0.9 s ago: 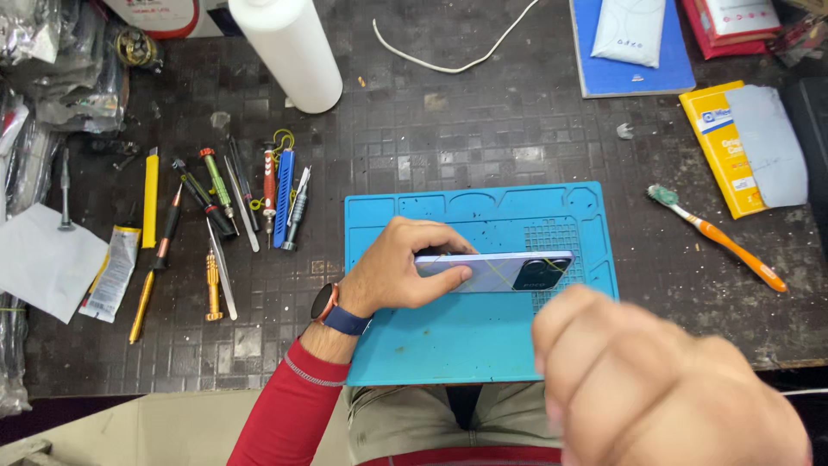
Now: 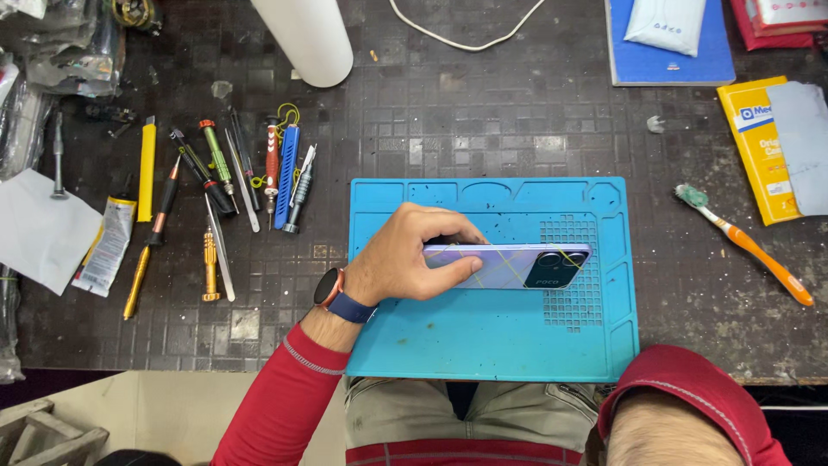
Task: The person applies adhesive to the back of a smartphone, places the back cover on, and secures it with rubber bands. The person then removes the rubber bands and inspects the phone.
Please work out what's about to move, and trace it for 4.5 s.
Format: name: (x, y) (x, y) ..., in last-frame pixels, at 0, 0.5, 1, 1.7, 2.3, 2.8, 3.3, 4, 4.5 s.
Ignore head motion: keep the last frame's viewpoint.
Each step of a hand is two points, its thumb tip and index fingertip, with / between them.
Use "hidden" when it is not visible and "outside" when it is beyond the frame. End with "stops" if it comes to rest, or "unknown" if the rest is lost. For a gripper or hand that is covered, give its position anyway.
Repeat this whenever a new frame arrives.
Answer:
lavender smartphone with yellow rubber bands: (506, 265) (507, 268) (509, 268) (513, 233) (366, 236) (342, 214) (352, 206) (445, 249) (456, 283)
left hand: (473, 266)/(479, 248) (474, 269)/(479, 249) (474, 269)/(480, 249) (460, 226)/(476, 213) (385, 169)/(427, 242) (348, 166)/(400, 211) (338, 174)/(394, 180) (425, 194)/(487, 224) (450, 239)/(462, 246)

